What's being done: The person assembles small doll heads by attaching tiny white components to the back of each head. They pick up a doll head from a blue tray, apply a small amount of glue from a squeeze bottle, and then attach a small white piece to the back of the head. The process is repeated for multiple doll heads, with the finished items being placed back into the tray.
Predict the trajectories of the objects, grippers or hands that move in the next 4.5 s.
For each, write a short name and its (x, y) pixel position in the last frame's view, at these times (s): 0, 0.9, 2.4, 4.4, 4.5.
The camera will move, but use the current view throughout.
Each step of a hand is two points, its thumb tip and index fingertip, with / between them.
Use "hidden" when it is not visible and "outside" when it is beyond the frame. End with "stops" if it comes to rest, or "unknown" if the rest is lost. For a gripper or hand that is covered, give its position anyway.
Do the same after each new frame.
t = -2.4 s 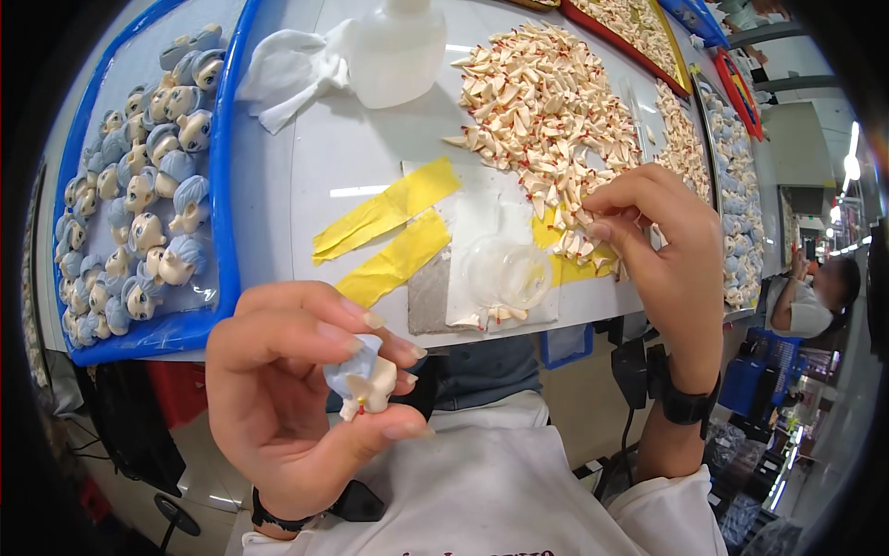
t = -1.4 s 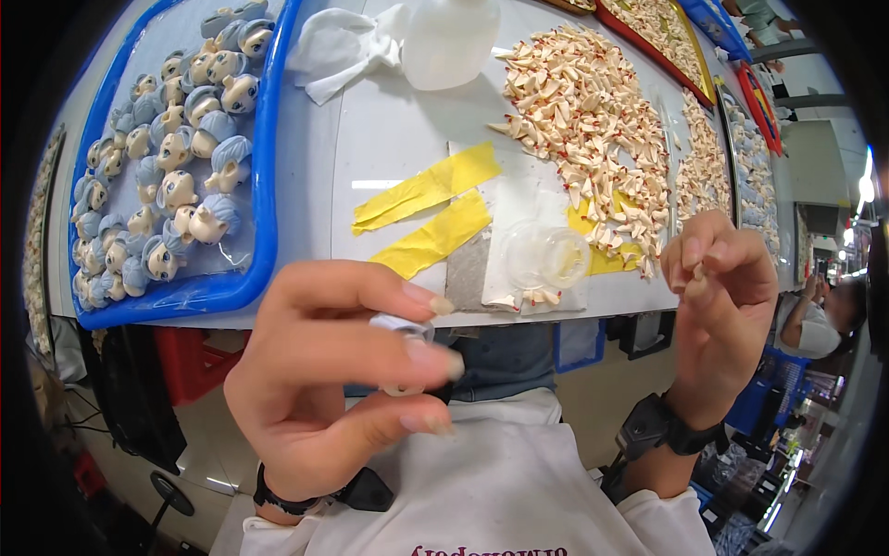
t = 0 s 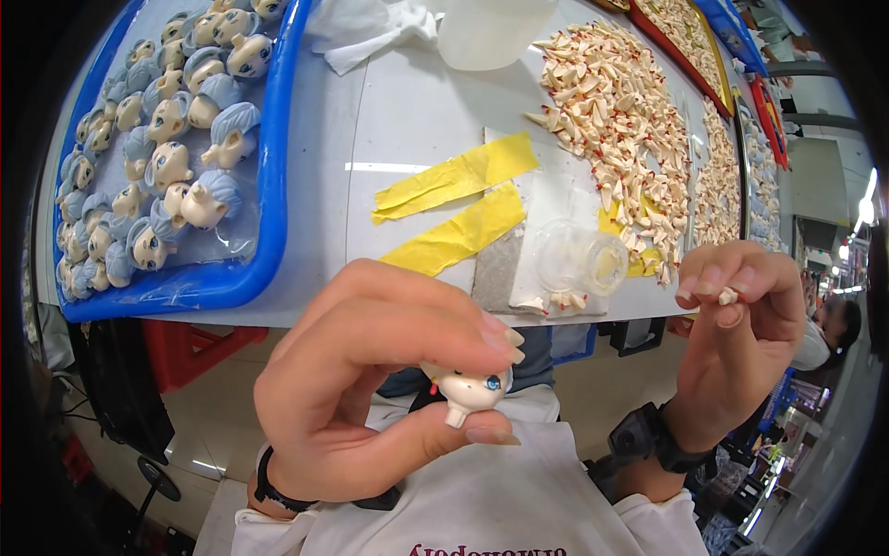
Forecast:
blue-haired doll head: (472, 381) (511, 376) hidden hidden hidden
tiny white doll ear piece: (726, 296) (659, 302) hidden hidden hidden
left hand: (497, 438)/(468, 356) (537, 479)/(503, 335) (165, 124)/(170, 72) (482, 438)/(446, 336) (479, 436)/(459, 349)
right hand: (719, 310)/(734, 284) (662, 303)/(680, 301) (726, 248)/(731, 233) (738, 247)/(737, 237) (730, 245)/(728, 233)

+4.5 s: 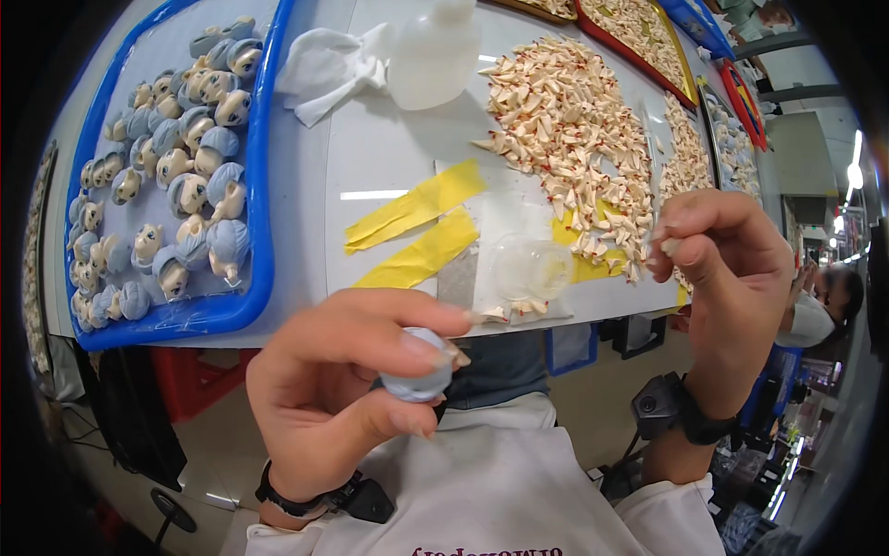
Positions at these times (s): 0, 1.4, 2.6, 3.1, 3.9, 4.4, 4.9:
blue-haired doll head: (417, 367) (479, 391) (434, 361) (445, 376) (446, 388) (447, 396) (470, 400)
tiny white doll ear piece: (670, 247) (586, 397) (451, 376) (457, 396) hidden hidden hidden
tiny white doll ear piece: hidden hidden hidden (671, 212) (537, 453) (566, 265) (589, 273)
left hand: (437, 428)/(413, 354) (498, 460)/(477, 357) (463, 402)/(424, 326) (460, 400)/(457, 346) (518, 459)/(518, 428) (474, 450)/(457, 407) (502, 471)/(465, 380)
right hand: (678, 234)/(681, 223) (563, 369)/(596, 358) (606, 155)/(600, 135) (674, 228)/(680, 214) (552, 432)/(562, 426) (597, 279)/(604, 265) (599, 294)/(617, 281)

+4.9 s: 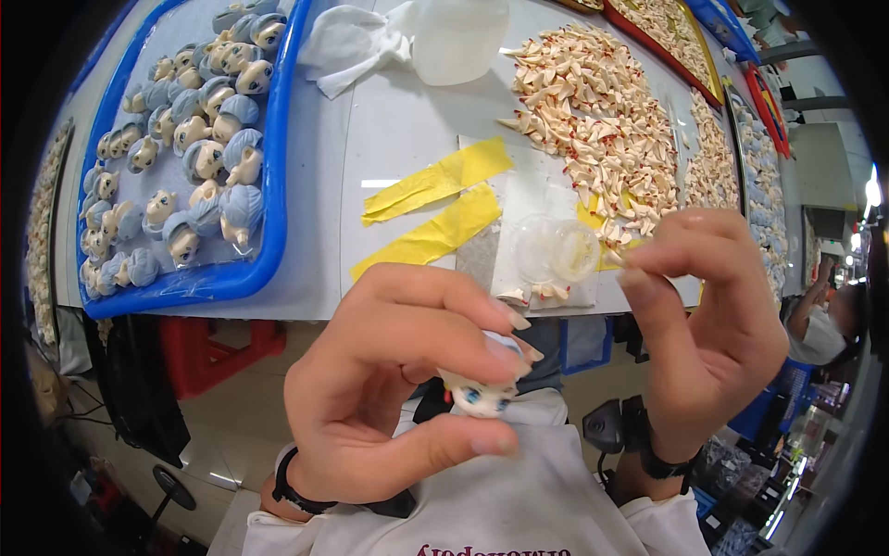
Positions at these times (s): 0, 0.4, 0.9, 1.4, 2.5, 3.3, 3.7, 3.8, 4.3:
blue-haired doll head: (483, 381) (509, 397) (505, 405) (750, 259) hidden hidden hidden hidden hidden
blue-haired doll head: hidden hidden hidden hidden hidden (106, 219) (297, 379) (335, 368) (383, 332)
tiny white doll ear piece: (615, 257) (584, 401) (530, 406) hidden hidden hidden hidden hidden hidden
tiny white doll ear piece: hidden hidden hidden hidden hidden hidden (723, 228) (713, 203) (682, 218)
left hand: (511, 461)/(480, 358) (545, 459)/(493, 331) (526, 464)/(497, 357) (383, 317)/(352, 254) (190, 126)/(188, 100) (105, 230)/(84, 189) (350, 486)/(275, 355) (388, 470)/(319, 360) (393, 403)/(387, 291)
right hand: (624, 280)/(643, 266) (601, 400)/(626, 387) (545, 394)/(568, 390) (743, 277)/(747, 242) (727, 213)/(730, 206) (765, 248)/(771, 238) (718, 226)/(733, 213) (712, 203)/(726, 190) (681, 217)/(699, 203)

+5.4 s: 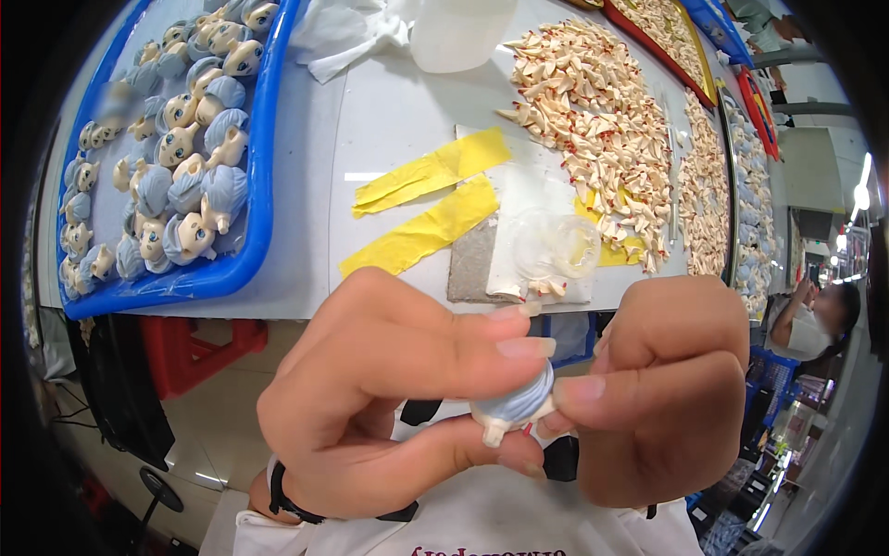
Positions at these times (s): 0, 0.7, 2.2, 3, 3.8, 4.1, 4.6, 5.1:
blue-haired doll head: (513, 393) (402, 360) (473, 368) (508, 379) (765, 271) hidden hidden hidden
blue-haired doll head: hidden hidden hidden hidden hidden hidden (119, 173) (115, 283)
tiny white doll ear piece: (546, 409) (416, 368) hidden (467, 390) hidden hidden hidden hidden
tiny white doll ear piece: hidden hidden (585, 248) (536, 380) hidden hidden hidden hidden
left hand: (505, 432)/(489, 360) (469, 428)/(401, 308) (496, 429)/(460, 331) (535, 488)/(476, 332) (121, 224)/(106, 158) (142, 203)/(145, 141) (118, 172)/(118, 145) (100, 351)/(87, 219)
right hand: (573, 370)/(575, 393) (644, 164)/(638, 137) (623, 261)/(624, 254) (556, 383)/(574, 387) (764, 273)/(770, 257) (738, 241)/(741, 218) (743, 222)/(743, 214) (722, 285)/(727, 273)

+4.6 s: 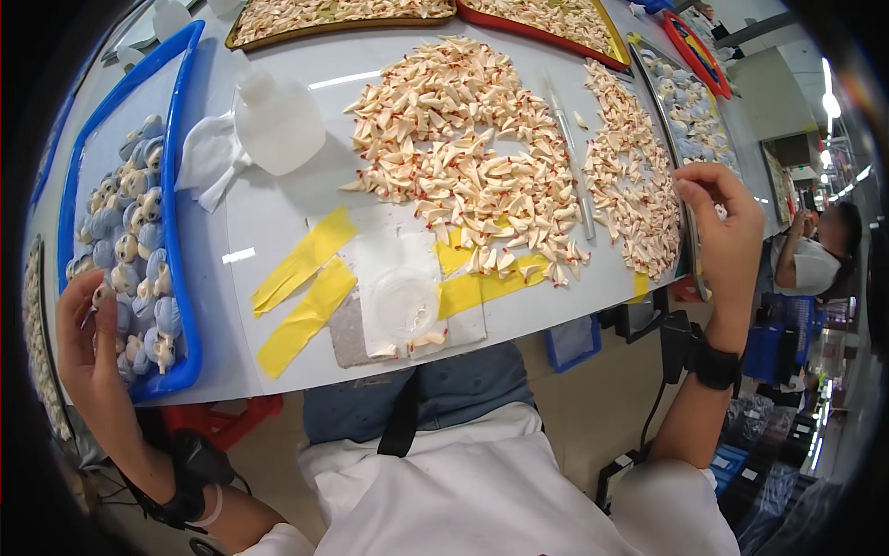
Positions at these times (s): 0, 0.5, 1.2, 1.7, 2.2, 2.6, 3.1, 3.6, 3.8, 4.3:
blue-haired doll head: (106, 302) (120, 393) (274, 435) (268, 436) (337, 455) (393, 465) (390, 445) (335, 417) (335, 414) (331, 430)
tiny white doll ear piece: hidden (662, 265) (507, 246) (444, 301) (435, 450) (407, 480) (407, 462) (338, 433) (332, 430) (305, 436)
left hand: (104, 303)/(98, 280) (119, 435)/(92, 354) (298, 490)/(254, 407) (299, 489)/(248, 422) (381, 501)/(325, 430) (414, 491)/(371, 438) (433, 500)/(366, 419) (398, 514)/(321, 369) (402, 498)/(319, 367) (393, 479)/(314, 402)
right hand: (688, 186)/(687, 176) (668, 269)/(670, 254) (509, 257)/(535, 228) (469, 310)/(474, 287) (430, 435)/(450, 422) (403, 476)/(422, 478) (508, 336)/(516, 278) (565, 200)/(557, 182) (586, 181)/(586, 169) (612, 221)/(623, 197)

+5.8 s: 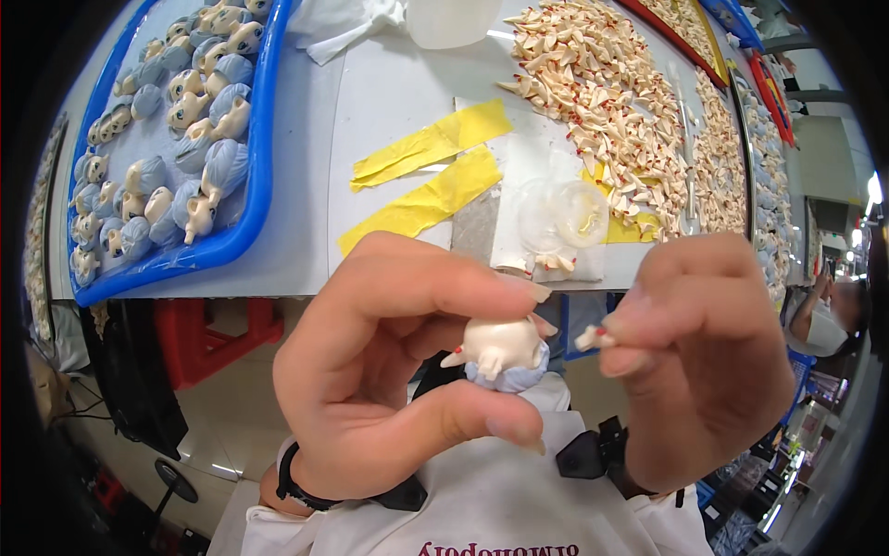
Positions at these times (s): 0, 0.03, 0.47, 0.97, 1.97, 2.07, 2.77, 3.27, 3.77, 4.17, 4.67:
blue-haired doll head: (504, 350) (506, 352) (493, 372) (744, 250) hidden hidden hidden hidden hidden hidden hidden
blue-haired doll head: hidden hidden hidden hidden hidden hidden (298, 322) (438, 332) (471, 331) (484, 330) (515, 362)
tiny white doll ear piece: (453, 359) (454, 362) (443, 392) hidden hidden hidden hidden hidden hidden hidden hidden
tiny white doll ear piece: (594, 338) (589, 345) (535, 367) hidden hidden hidden hidden hidden hidden hidden hidden
tiny white doll ear piece: hidden hidden hidden hidden hidden hidden (752, 204) (710, 193) (599, 220) (590, 211) (548, 377)
left hand: (552, 491)/(490, 287) (551, 494)/(487, 289) (518, 492)/(465, 322) (395, 312)/(281, 169) (142, 190)/(146, 146) (139, 187)/(144, 147) (293, 459)/(248, 273) (484, 388)/(453, 297) (487, 400)/(479, 294) (507, 425)/(490, 285) (534, 438)/(522, 316)
right hand: (614, 323)/(640, 301) (604, 345)/(628, 319) (545, 369)/(569, 357) (740, 261)/(738, 221) (739, 206)/(738, 192) (752, 204)/(750, 189) (766, 202)/(769, 188) (715, 201)/(731, 171) (641, 221)/(645, 193) (630, 217)/(633, 191) (554, 357)/(596, 362)

